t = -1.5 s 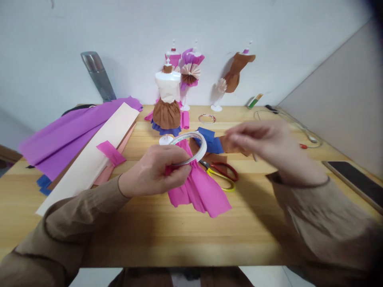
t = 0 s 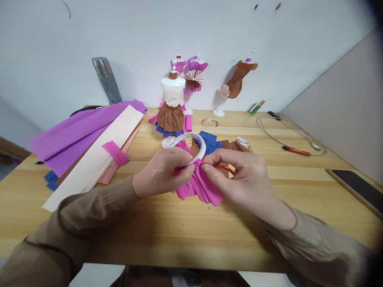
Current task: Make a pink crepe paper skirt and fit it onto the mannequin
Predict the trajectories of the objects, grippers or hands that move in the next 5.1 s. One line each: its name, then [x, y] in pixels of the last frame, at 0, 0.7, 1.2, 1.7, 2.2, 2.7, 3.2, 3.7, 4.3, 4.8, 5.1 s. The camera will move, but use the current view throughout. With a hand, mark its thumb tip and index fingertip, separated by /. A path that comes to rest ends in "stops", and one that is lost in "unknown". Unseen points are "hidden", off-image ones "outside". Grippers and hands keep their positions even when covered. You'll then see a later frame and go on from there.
pink crepe paper skirt: [199, 184] [195, 180] [201, 187] [197, 190] [192, 203] [204, 203] [184, 200] [214, 216] [187, 189] [186, 191] [188, 183]
white tape roll: [188, 149] [185, 149] [189, 153] [192, 155] [197, 166] [194, 164] [195, 168] [208, 170] [194, 161] [194, 163] [193, 158]
left hand: [190, 163]/[176, 174] [188, 164]/[180, 176] [191, 165]/[176, 172] [195, 169]/[179, 176] [196, 176]/[174, 175] [185, 142]/[191, 175] [191, 167]/[196, 173] [189, 155]/[190, 169] [181, 157]/[181, 155] [181, 157]/[182, 155] [179, 147]/[183, 147]
right hand: [203, 165]/[206, 175] [201, 166]/[206, 178] [200, 162]/[207, 172] [200, 157]/[218, 170] [199, 169]/[200, 170] [216, 158]/[213, 166] [213, 177]/[205, 180] [240, 188]/[230, 186] [216, 174]/[206, 176] [216, 176]/[202, 179] [207, 172]/[202, 176]

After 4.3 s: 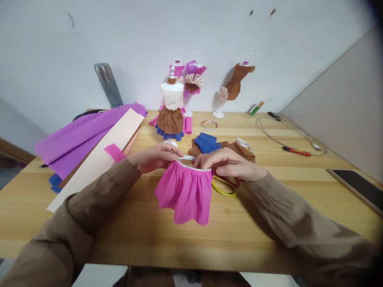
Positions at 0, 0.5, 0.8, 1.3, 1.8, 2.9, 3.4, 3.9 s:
pink crepe paper skirt: [187, 190] [186, 192] [188, 184] [192, 185] [190, 196] [192, 173] [188, 172] [186, 141]
white tape roll: [194, 163] [193, 164] [193, 159] [193, 160] [192, 167] [198, 149] [193, 146] [193, 114]
left hand: [181, 158]/[182, 157] [181, 159]/[182, 157] [179, 149]/[183, 149] [182, 152]/[183, 152] [186, 172]/[184, 175] [169, 136]/[171, 149] unknown
right hand: [215, 175]/[205, 177] [215, 177]/[202, 180] [206, 174]/[202, 177] [207, 169]/[201, 173] [204, 171]/[193, 172] [205, 163]/[203, 165] [201, 160]/[203, 162] [193, 124]/[203, 128]

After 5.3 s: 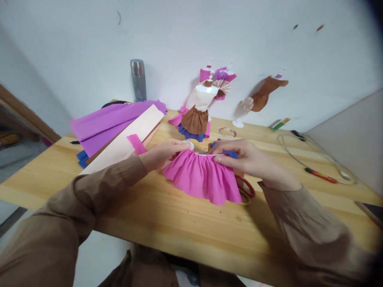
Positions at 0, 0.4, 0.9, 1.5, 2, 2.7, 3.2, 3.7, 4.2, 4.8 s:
pink crepe paper skirt: [202, 176] [192, 164] [195, 170] [208, 167] [231, 192] [323, 244] [322, 240] [305, 212] [256, 142] [216, 111]
white tape roll: [211, 153] [199, 147] [205, 152] [217, 148] [221, 166] [277, 203] [288, 203] [273, 180] [258, 130] [226, 94]
mannequin with brown and blue skirt: [197, 115] [197, 115] [197, 115] [197, 115] [197, 115] [197, 132] [193, 159] stops
left hand: [195, 148]/[185, 156] [186, 146]/[183, 146] [188, 149]/[188, 150] [192, 161]/[187, 166] [177, 146]/[175, 148] [205, 158]/[194, 163] [198, 185]/[181, 189] [196, 148]/[191, 153] [193, 123]/[194, 128] [171, 92]/[178, 99]
right hand: [211, 158]/[214, 163] [201, 151]/[203, 154] [205, 159]/[207, 163] [210, 163]/[210, 164] [230, 181]/[225, 181] [332, 214]/[307, 217] [344, 212]/[325, 222] [311, 186]/[296, 190] [265, 140]/[262, 139] [224, 103]/[228, 102]

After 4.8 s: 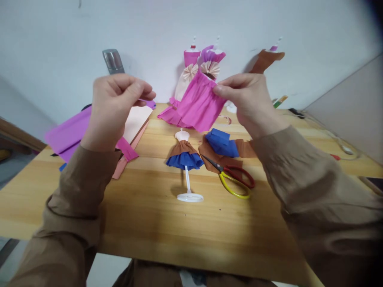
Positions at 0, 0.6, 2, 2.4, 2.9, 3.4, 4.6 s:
pink crepe paper skirt: [196, 104] [142, 143] [151, 145] stops
white tape roll: [210, 78] [154, 128] hidden hidden hidden [156, 131] [156, 131]
red and yellow handled scissors: [227, 175] hidden [251, 160] [263, 146] [332, 136] hidden [286, 106]
mannequin with brown and blue skirt: [184, 156] [184, 156] [184, 156] [187, 156] [192, 140] [216, 137] [219, 150]
left hand: [143, 85]/[153, 93] [136, 83]/[150, 91] [175, 132]/[180, 134] [188, 138]/[191, 142] [170, 133]/[169, 129] [206, 164]/[196, 162] [216, 184]/[199, 173]
right hand: [211, 90]/[215, 88] [152, 133]/[157, 135] [244, 165]/[241, 157] [255, 147]/[252, 157] [305, 145]/[286, 135] unknown

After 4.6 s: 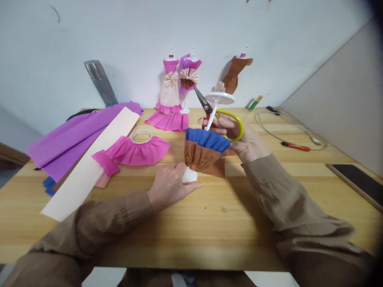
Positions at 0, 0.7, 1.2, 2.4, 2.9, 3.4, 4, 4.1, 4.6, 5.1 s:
red and yellow handled scissors: [215, 117] [214, 119] [243, 126] hidden [232, 157] [234, 157] [230, 160] stops
mannequin with brown and blue skirt: [202, 151] [201, 157] [182, 154] [181, 159] [180, 161] [179, 158] [177, 153] [177, 154] [178, 156] [178, 157]
left hand: [199, 184]/[184, 175] [201, 183]/[194, 185] [183, 177]/[181, 180] [169, 181]/[177, 184] [168, 183]/[177, 186] [171, 179]/[175, 182] [174, 177]/[169, 173] [174, 179]/[169, 175] [173, 180]/[172, 175] [173, 182]/[170, 178]
right hand: [218, 122]/[215, 117] [215, 124]/[211, 119] [256, 138]/[225, 117] unknown

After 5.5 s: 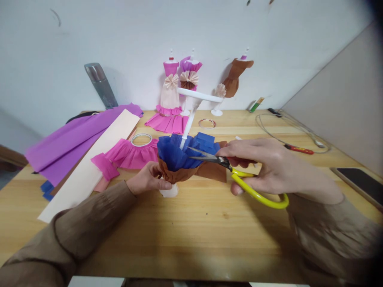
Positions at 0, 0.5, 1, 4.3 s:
right hand: [225, 191]/[216, 165] [226, 182]/[226, 166] [226, 178]/[221, 163] [226, 181]/[217, 165]

